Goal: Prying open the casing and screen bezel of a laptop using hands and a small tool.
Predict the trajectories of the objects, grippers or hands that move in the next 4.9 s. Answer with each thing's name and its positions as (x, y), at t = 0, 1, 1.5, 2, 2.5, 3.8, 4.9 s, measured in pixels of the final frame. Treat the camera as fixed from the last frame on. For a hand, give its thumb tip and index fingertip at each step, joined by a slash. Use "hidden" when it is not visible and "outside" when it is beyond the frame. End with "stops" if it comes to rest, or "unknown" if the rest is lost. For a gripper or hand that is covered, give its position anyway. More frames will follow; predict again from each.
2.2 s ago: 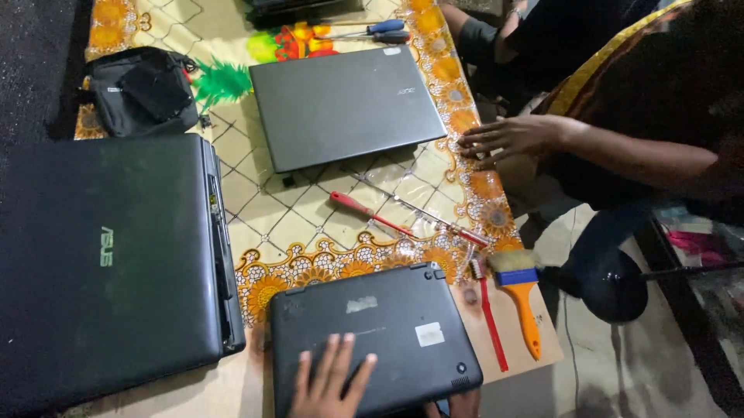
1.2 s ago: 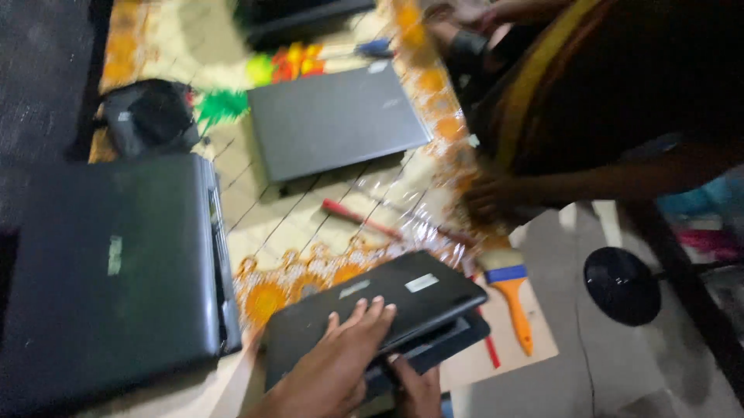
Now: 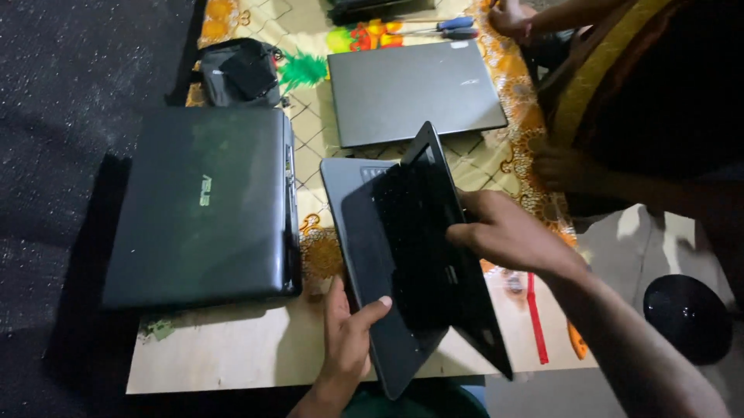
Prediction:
small black Dell laptop: (409, 261) (420, 284) (406, 287) (401, 281) (394, 270) (391, 257) (408, 262)
left hand: (385, 295)/(355, 269) (429, 388)/(422, 356) (439, 393)/(434, 359) (444, 389)/(440, 367) (446, 372)/(443, 382) (326, 252)/(326, 248) (323, 194)/(314, 175)
right hand: (452, 232)/(441, 235) (450, 217)/(433, 223) (416, 213)/(401, 222) (405, 200)/(392, 207) (395, 188)/(386, 192) (513, 251)/(532, 238) (493, 181)/(502, 167)

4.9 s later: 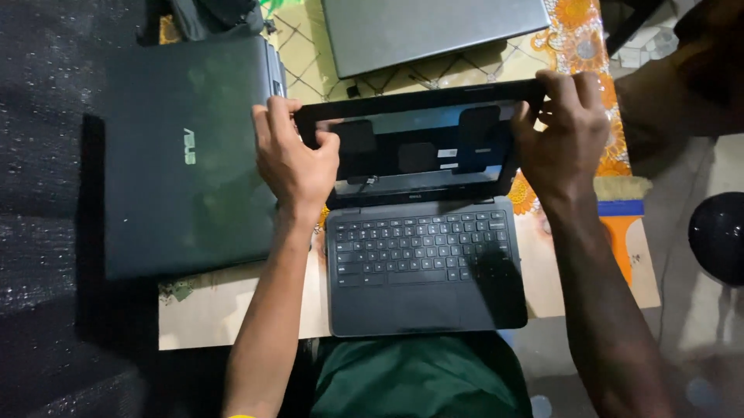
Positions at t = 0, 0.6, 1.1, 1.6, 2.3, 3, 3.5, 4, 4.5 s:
small black Dell laptop: (418, 211) (418, 211) (410, 212) (405, 219) (405, 211) (417, 215) (403, 219) (406, 218) (414, 209)
left hand: (315, 136)/(299, 113) (315, 137)/(296, 120) (312, 138)/(294, 113) (296, 135)/(296, 114) (321, 107)/(313, 121) (337, 108)/(315, 109) (333, 141)/(288, 135) (328, 176)/(306, 152) (332, 196)/(302, 168)
right hand: (526, 100)/(539, 79) (525, 103)/(534, 83) (519, 115)/(521, 100) (404, 130)/(399, 111) (340, 124)/(339, 109) (345, 131)/(350, 118) (396, 139)/(389, 127) (505, 140)/(532, 93) (489, 164)/(517, 156)

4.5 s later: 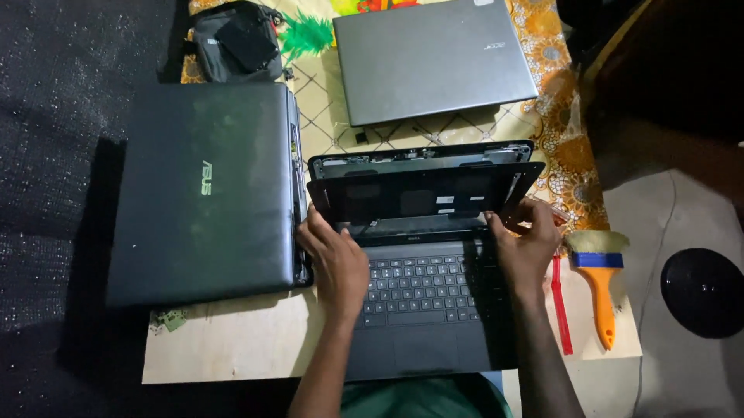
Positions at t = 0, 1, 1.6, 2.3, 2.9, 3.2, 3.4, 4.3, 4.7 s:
left hand: (342, 235)/(315, 207) (348, 235)/(315, 202) (344, 237)/(320, 218) (339, 244)/(328, 224) (348, 241)/(320, 227) (349, 239)/(319, 223) (349, 238)/(321, 223) (347, 238)/(323, 213) (352, 236)/(323, 215)
right hand: (489, 214)/(514, 209) (491, 230)/(520, 211) (494, 232)/(515, 226) (493, 235)/(522, 224) (502, 240)/(521, 235) (496, 236)/(518, 232) (496, 238)/(519, 230) (501, 270)/(525, 251) (556, 282)/(556, 279)

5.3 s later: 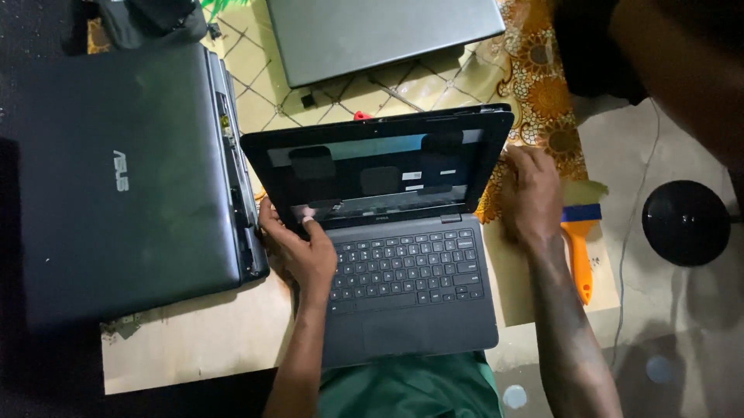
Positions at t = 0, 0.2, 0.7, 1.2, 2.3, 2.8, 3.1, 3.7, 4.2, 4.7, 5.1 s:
small black Dell laptop: (389, 236) (388, 236) (389, 247) (375, 281) (374, 275) (381, 278) (383, 278) (399, 258) (389, 231) (380, 231) (371, 232)
red screwdriver: (362, 116) (362, 116) (362, 116) (362, 116) (371, 134) (562, 213) (611, 338) (441, 323) (438, 314) (452, 301) (479, 274)
left hand: (304, 223)/(267, 200) (305, 221)/(268, 203) (301, 221)/(276, 215) (286, 226)/(290, 239) (275, 217)/(289, 230) (296, 220)/(294, 223) (308, 254)/(249, 236) (433, 192)/(436, 168) (412, 124)/(415, 106) (405, 124)/(409, 100) (404, 126)/(411, 108)
right hand: (510, 172)/(507, 153) (540, 193)/(544, 179) (525, 208)/(543, 180) (513, 189)/(498, 199) (399, 144)/(381, 104) (584, 203)/(619, 197) (626, 344)/(632, 337) (440, 348)/(437, 338) (438, 341)/(433, 331) (459, 337)/(474, 311) (487, 298)/(501, 278)

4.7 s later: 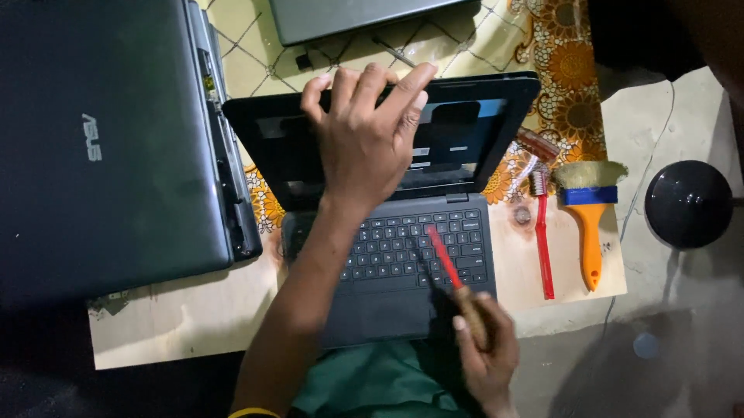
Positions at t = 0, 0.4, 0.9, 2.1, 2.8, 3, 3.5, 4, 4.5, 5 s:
small black Dell laptop: (386, 212) (376, 213) (378, 210) (373, 209) (368, 212) (367, 211) (365, 213) (370, 212) stops
red screwdriver: (460, 288) (493, 262) (491, 261) (483, 251) (481, 251) (478, 251) (480, 250) (482, 251) (477, 253) (476, 248)
left hand: (420, 90)/(426, 61) (419, 93)/(428, 71) (420, 94)/(430, 69) (418, 96)/(428, 76) (422, 97)/(419, 84) (423, 94)/(420, 91) (421, 96)/(418, 95) (423, 89)/(416, 90) (532, 84)/(494, 74) (526, 81)/(494, 79)
right hand: (463, 321)/(480, 296) (495, 283)/(511, 263) (493, 284)/(509, 264) (493, 275)/(500, 258) (504, 266)/(509, 251) (496, 268)/(505, 253) (491, 266)/(499, 254) (502, 265)/(515, 250) (500, 260)/(503, 251) (499, 261)/(505, 248)

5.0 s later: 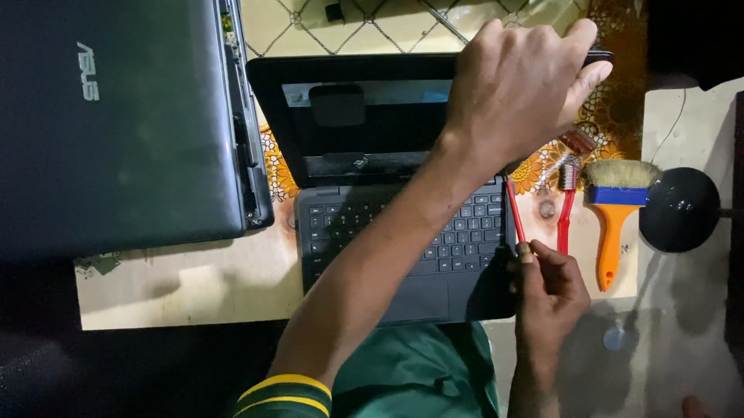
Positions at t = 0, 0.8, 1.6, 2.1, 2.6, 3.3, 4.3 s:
right hand: (527, 255)/(534, 243) (518, 258)/(544, 251) (530, 257)/(545, 250) (515, 259)/(539, 253) (517, 260)/(537, 260) (515, 259)/(542, 255) (527, 258)/(551, 250)

